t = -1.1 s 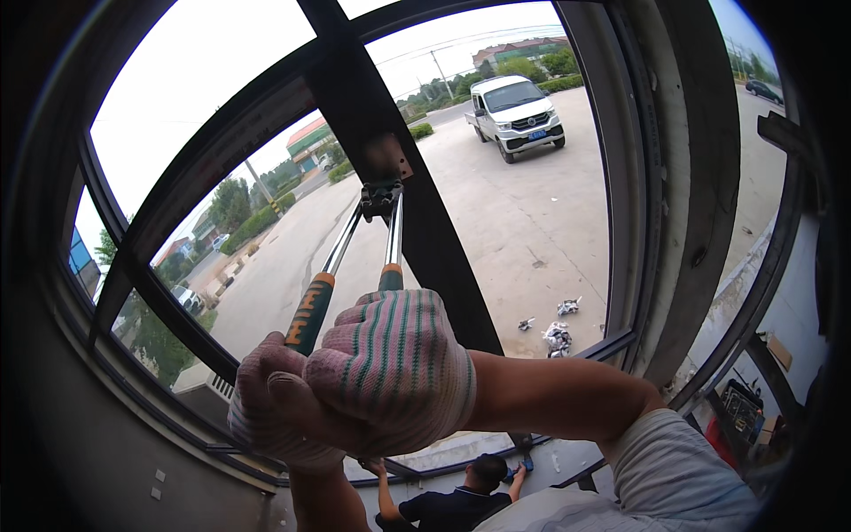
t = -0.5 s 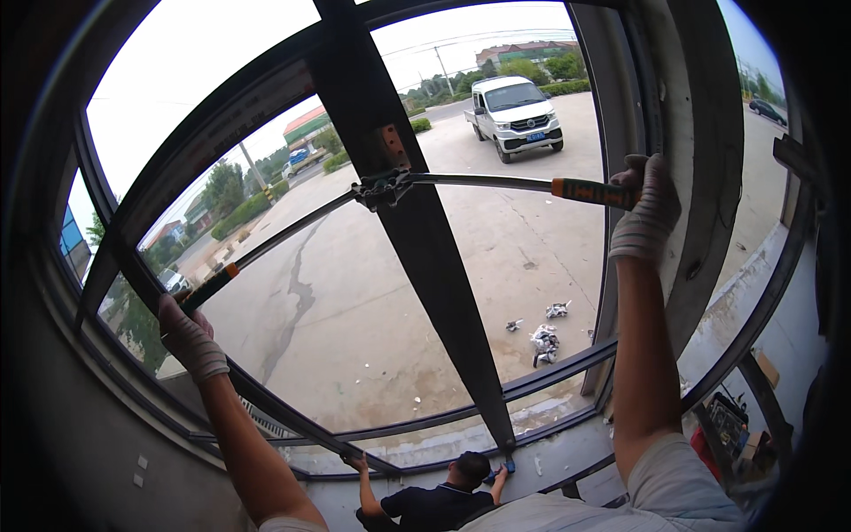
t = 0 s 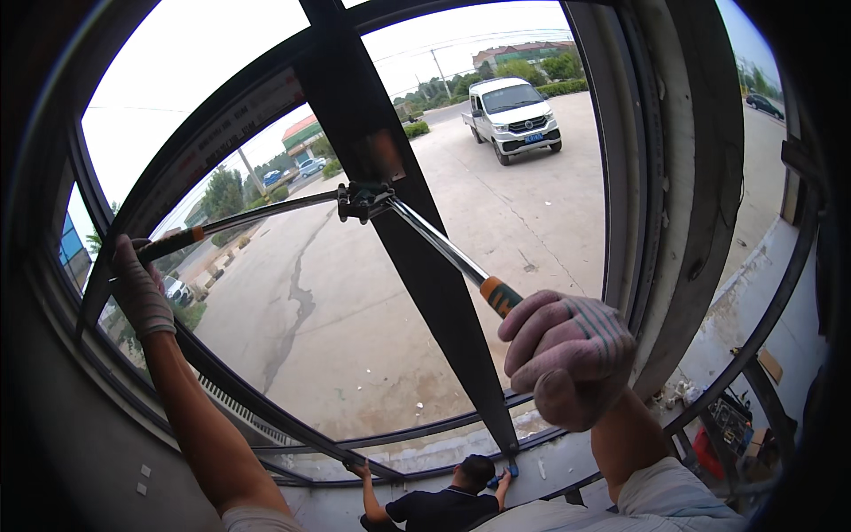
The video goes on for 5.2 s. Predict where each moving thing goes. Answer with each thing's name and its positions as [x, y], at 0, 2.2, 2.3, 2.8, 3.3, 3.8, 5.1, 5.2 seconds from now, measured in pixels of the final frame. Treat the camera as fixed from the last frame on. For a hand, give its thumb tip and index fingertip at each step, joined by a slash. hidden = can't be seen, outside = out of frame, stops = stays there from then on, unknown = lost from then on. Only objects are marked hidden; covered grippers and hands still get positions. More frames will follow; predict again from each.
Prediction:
long-handled green rivet tool: [364, 201] [579, 260] [587, 261] [583, 257] [566, 276] [553, 279] [509, 390] [488, 419]
left hand: [122, 238]/[145, 245] [407, 378]/[426, 388] [405, 378]/[421, 388] [415, 406]/[441, 412] [404, 427]/[427, 433] [381, 420]/[403, 427] [392, 483]/[408, 490] [397, 500]/[412, 508]
right hand: [519, 384]/[530, 388] [587, 288]/[583, 304] [607, 275]/[600, 285] [642, 229]/[639, 219] [616, 248]/[612, 244] [583, 267]/[579, 268] [528, 338]/[540, 349] [518, 359]/[532, 368]

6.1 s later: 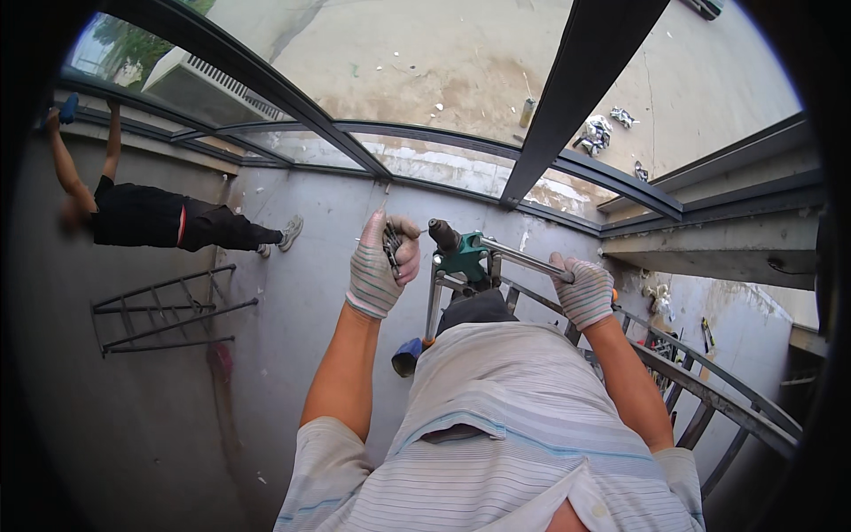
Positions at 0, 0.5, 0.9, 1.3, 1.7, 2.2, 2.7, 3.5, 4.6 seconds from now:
long-handled green rivet tool: [465, 259] [464, 260] [462, 255] [459, 249] [457, 249] [445, 249] [448, 239] stops
handful of metal rivets: [391, 247] [401, 211] hidden hidden hidden hidden hidden hidden hidden
left hand: [377, 210]/[412, 232] [388, 180]/[413, 208] [429, 178]/[417, 195] [429, 184]/[408, 188] [418, 193]/[407, 186] [392, 205]/[384, 196] [364, 191]/[369, 184] [383, 192]/[376, 188] [381, 194]/[382, 188]

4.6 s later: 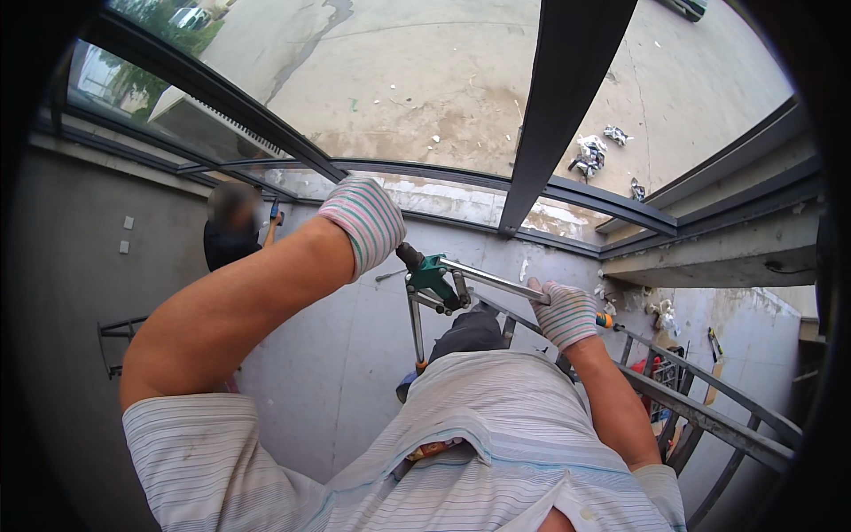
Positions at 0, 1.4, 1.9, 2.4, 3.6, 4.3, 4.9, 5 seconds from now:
long-handled green rivet tool: [428, 275] [426, 276] [429, 276] [432, 272] [461, 272] [525, 95] outside outside
single metal rivet: hidden hidden [395, 238] [393, 230] hidden [514, 28] hidden hidden
left hand: [362, 239]/[363, 233] [390, 240]/[381, 237] [409, 225]/[401, 226] [390, 209]/[392, 205] [420, 220]/[444, 238] [372, 213]/[389, 221] [315, 119]/[347, 150] [309, 106]/[342, 137]
right hand: [530, 284]/[548, 302] [533, 283]/[549, 300] [537, 282]/[554, 301] [538, 281]/[555, 300] [577, 261]/[598, 278] [625, 196]/[636, 221] [693, 107]/[689, 137] [707, 94]/[702, 125]

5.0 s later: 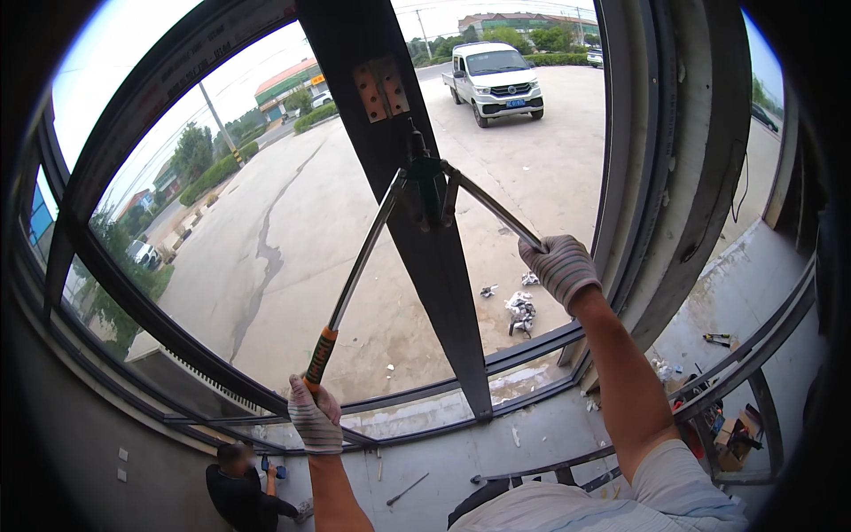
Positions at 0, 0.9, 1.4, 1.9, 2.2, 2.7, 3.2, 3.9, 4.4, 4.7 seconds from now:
long-handled green rivet tool: [425, 180] [407, 144] [409, 122] [426, 111] [472, 90] [491, 105] [467, 112] [446, 119] [457, 127] [463, 125]
left hand: [289, 379]/[317, 396] [215, 383]/[243, 374] [126, 341]/[159, 336] [111, 320]/[144, 318] [96, 335]/[140, 325] [350, 429]/[325, 422] [101, 334]/[132, 318] [69, 254]/[96, 267] [51, 297]/[81, 296] [48, 302]/[94, 301]
right hand: [521, 245]/[535, 263] [553, 181]/[570, 182] [555, 141]/[585, 132] [731, 133]/[712, 133] [772, 168]/[744, 209] [466, 494]/[512, 458] [749, 170]/[714, 170] [699, 317]/[671, 359] [649, 375]/[634, 400] [630, 431]/[604, 411]

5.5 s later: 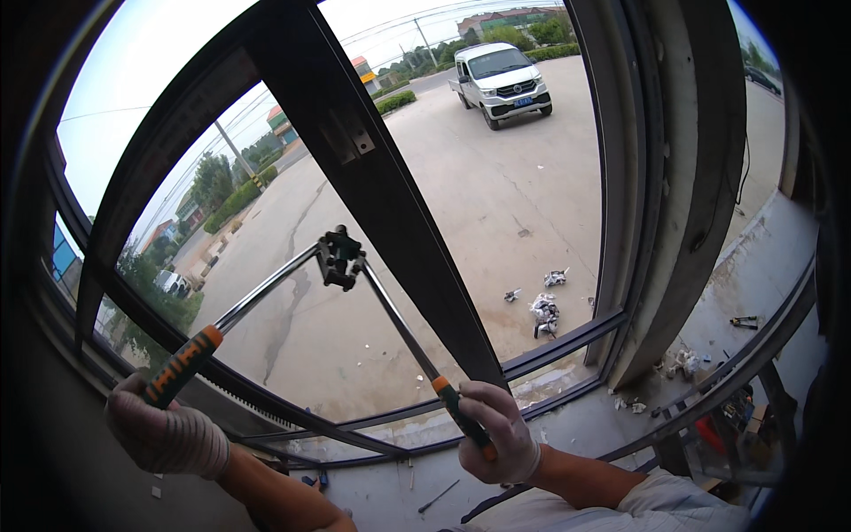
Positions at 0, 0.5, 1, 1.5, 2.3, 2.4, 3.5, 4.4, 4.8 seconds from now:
long-handled green rivet tool: [340, 255] [332, 331] [315, 424] [312, 440] [364, 496] [378, 494] [392, 483] [387, 457] [389, 449]
left hand: [121, 392]/[135, 380] [187, 477]/[186, 473] [281, 522]/[296, 524] outside outside outside outside [328, 523]/[341, 527] [396, 502]/[412, 507]
right hand: [466, 437]/[464, 407] [454, 414]/[453, 404] [467, 413]/[454, 403] [462, 414]/[449, 405] [486, 422]/[472, 418] [489, 415]/[477, 411] [503, 412]/[483, 410] [490, 383]/[483, 383] [470, 426]/[459, 424]

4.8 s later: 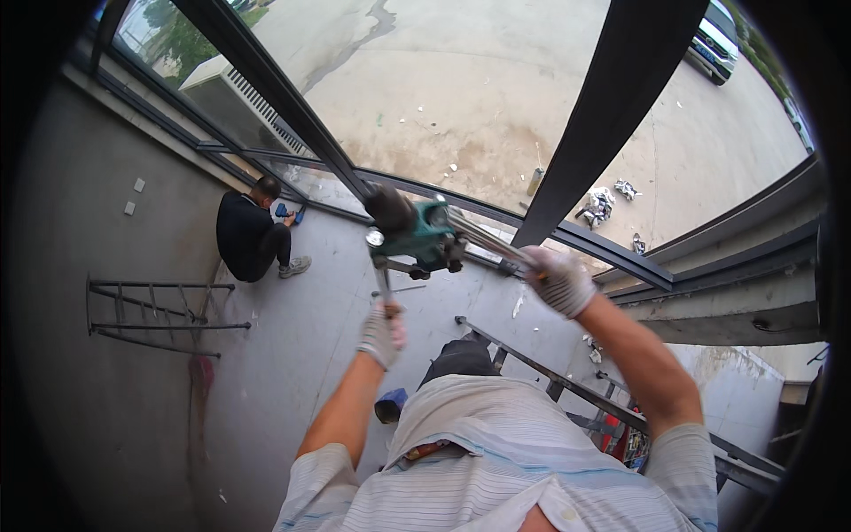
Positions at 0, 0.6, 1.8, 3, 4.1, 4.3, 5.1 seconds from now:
long-handled green rivet tool: [415, 233] [440, 247] [384, 304] [402, 291] [405, 286] stops
left hand: [378, 297]/[392, 311] [290, 267]/[299, 280] [368, 357]/[381, 377] [342, 251]/[359, 249] [350, 256]/[362, 247] [348, 253]/[361, 248] [349, 247]/[365, 244]
right hand: [528, 268]/[522, 257] [578, 243]/[574, 232] [542, 286]/[531, 278] [550, 290]/[541, 282] stops

